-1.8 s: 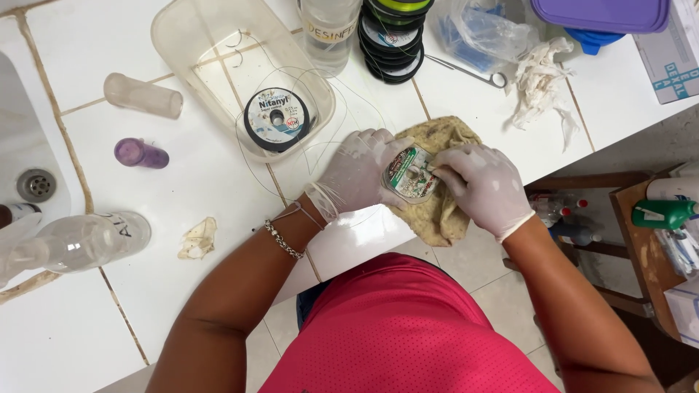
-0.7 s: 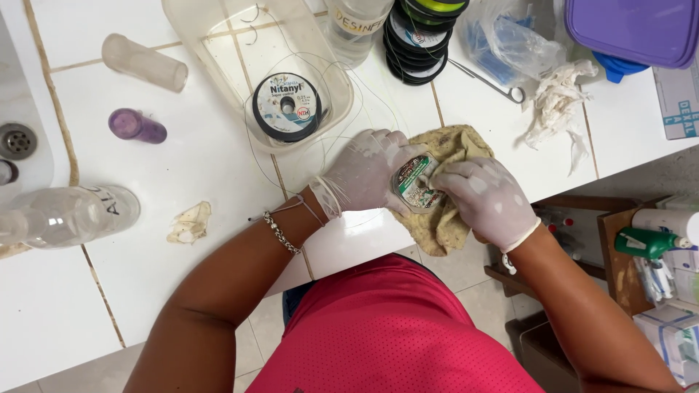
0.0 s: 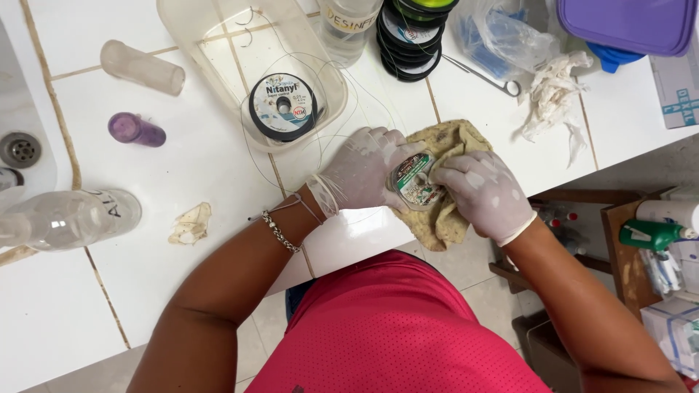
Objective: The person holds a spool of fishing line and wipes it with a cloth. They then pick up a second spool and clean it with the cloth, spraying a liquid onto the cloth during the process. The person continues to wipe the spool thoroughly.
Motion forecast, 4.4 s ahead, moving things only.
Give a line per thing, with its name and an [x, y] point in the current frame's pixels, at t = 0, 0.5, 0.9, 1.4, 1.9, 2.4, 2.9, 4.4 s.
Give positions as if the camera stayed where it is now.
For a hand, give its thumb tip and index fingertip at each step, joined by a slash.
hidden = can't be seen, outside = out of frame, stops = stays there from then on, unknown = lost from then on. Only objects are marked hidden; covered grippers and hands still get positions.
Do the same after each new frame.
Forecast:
stained yellowish cloth: [446, 190] [441, 198] [442, 200] [456, 215] stops
clear disinfectant spray bottle: [346, 26] [346, 26] [346, 26] [346, 26] outside [641, 177] [533, 276] [516, 274]
right hand: [441, 177]/[433, 177] [430, 170]/[421, 171] [427, 168]/[424, 168] [494, 137]/[495, 101] outside outside [491, 259]/[486, 247] [505, 264]/[486, 245]

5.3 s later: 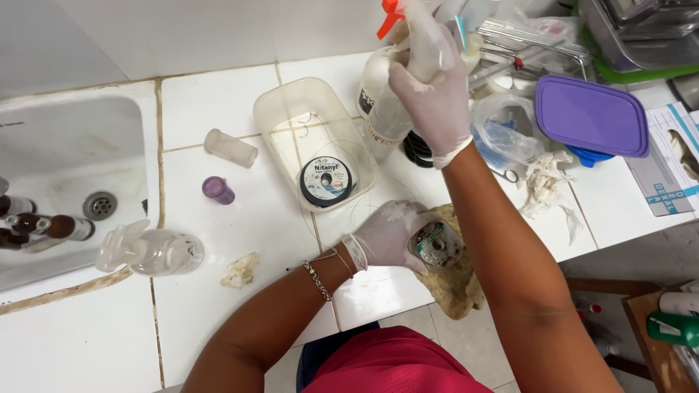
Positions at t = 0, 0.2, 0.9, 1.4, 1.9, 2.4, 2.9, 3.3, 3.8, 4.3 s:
stained yellowish cloth: [457, 271] [457, 271] [481, 254] [465, 257] [463, 248] [468, 245] [469, 243] [459, 260] stops
clear disinfectant spray bottle: [406, 87] [399, 123] stops
left hand: [427, 277]/[440, 217] [427, 276]/[440, 216] [436, 282]/[446, 213] [441, 277]/[439, 214] [438, 282]/[443, 212] stops
right hand: [400, 71]/[395, 25] [418, 109]/[467, 45] [506, 261]/[503, 244] [456, 251]/[458, 246] [448, 262]/[442, 262] [442, 273]/[431, 266] [440, 268]/[434, 265] [460, 256]/[452, 253] [462, 250]/[455, 247] [464, 257]/[457, 252]

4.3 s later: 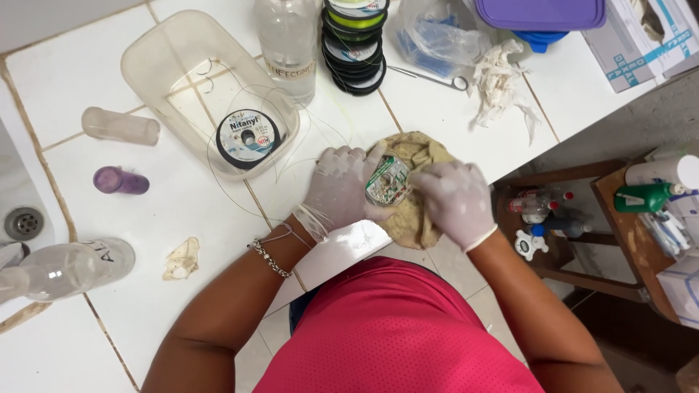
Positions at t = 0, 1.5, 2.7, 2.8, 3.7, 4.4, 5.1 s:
clear fishing line spool with green label: [388, 181] [385, 182] [368, 188] [376, 189] stops
stained yellowish cloth: [415, 191] [409, 192] [408, 160] [405, 200] [408, 158] stops
left hand: [392, 220]/[379, 145] [392, 217]/[380, 143] [378, 225]/[376, 155] [387, 226]/[375, 154] stops
right hand: [420, 186]/[414, 183] [400, 164]/[397, 162] [366, 198]/[377, 193] [379, 167]/[385, 162] [388, 176]/[383, 173] [376, 188]/[373, 181] [377, 193]/[371, 186]

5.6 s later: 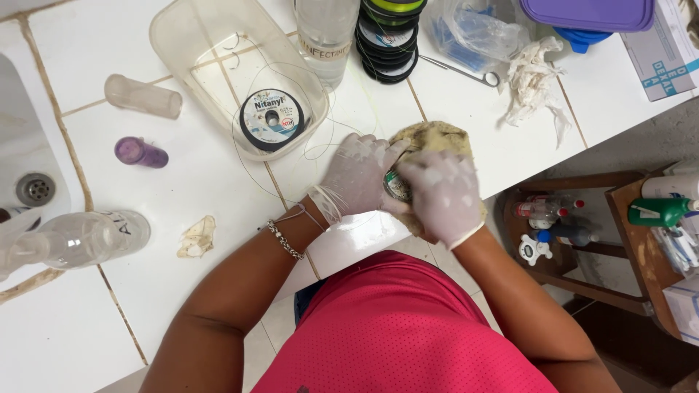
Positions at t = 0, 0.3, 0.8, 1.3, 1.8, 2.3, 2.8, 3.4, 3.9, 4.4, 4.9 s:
stained yellowish cloth: [435, 148] [436, 152] [427, 190] [436, 158] [440, 151] [441, 150] [440, 162] [436, 157] [426, 188] [437, 151] [430, 147]
right hand: [402, 178]/[393, 173] [376, 205]/[390, 183] [415, 166]/[402, 169] [406, 195]/[398, 196] [397, 184]/[393, 179] [383, 204]/[396, 185] [411, 203]/[404, 204] [384, 203]/[393, 188] [423, 162]/[425, 162] [401, 180]/[392, 177] [406, 164]/[397, 164]

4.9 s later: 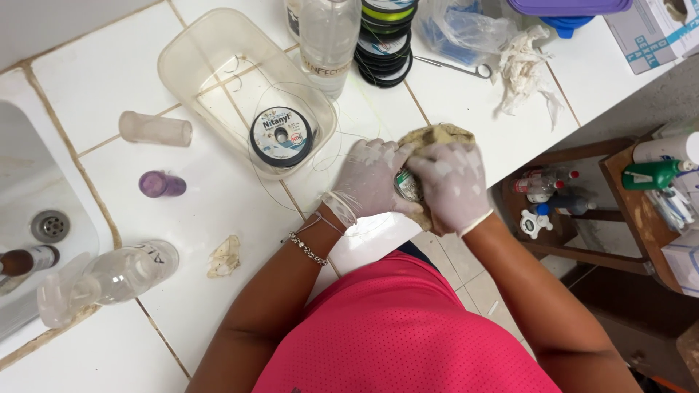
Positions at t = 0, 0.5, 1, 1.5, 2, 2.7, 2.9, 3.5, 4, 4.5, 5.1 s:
clear fishing line spool with green label: [407, 183] [412, 180] [412, 181] [414, 179] [414, 178] [424, 176] [424, 176] [422, 177] [424, 185] stops
stained yellowish cloth: [437, 146] [434, 188] [435, 191] [436, 188] [436, 187] [453, 179] [453, 180] [450, 178] [445, 175] [447, 188] [448, 185]
left hand: [418, 212]/[410, 148] [419, 213]/[411, 149] [415, 208]/[410, 149] [417, 209]/[409, 149] [418, 209]/[410, 150] [419, 212]/[411, 151] [426, 221]/[408, 155] [427, 222]/[415, 148] [438, 221]/[428, 146] [433, 218]/[430, 147] [433, 217]/[429, 146]
right hand: [415, 165]/[406, 165] [420, 163]/[412, 159] [423, 161]/[413, 161] [425, 156]/[415, 157] [429, 159]/[418, 158] [461, 153]/[460, 153] [459, 161]/[459, 156] [475, 157]/[471, 149] [435, 179]/[427, 167] [444, 177]/[432, 173] [450, 181]/[438, 176]

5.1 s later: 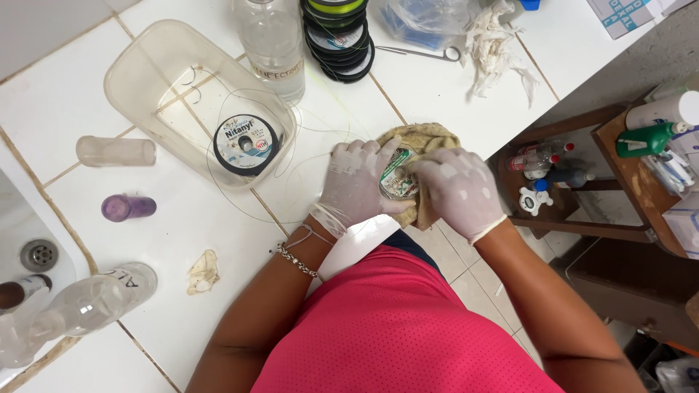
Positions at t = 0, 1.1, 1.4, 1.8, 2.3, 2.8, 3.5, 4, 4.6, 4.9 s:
clear fishing line spool with green label: [400, 175] [404, 173] [400, 172] [400, 173] [401, 172] [401, 174] [409, 166] [432, 170] [391, 136] [387, 141]
stained yellowish cloth: [423, 177] [426, 183] [426, 161] [430, 158] [429, 155] [426, 156] [435, 194] [427, 196] [423, 197] [406, 190]
left hand: [410, 211]/[398, 138] [410, 213]/[395, 139] [412, 214]/[395, 137] [412, 215]/[393, 139] [408, 211]/[394, 137] [410, 211]/[396, 139] [421, 201]/[394, 122] [355, 156]/[305, 89] [348, 91]/[406, 78] [364, 103]/[393, 93]
right hand: [423, 173]/[412, 168] [431, 178]/[422, 179] [404, 179]/[397, 168] [409, 189]/[402, 176] [410, 196]/[404, 177] [422, 185]/[401, 168] [429, 167]/[427, 135] [461, 165]/[452, 141] [427, 157]/[431, 148] [404, 167]/[405, 158]

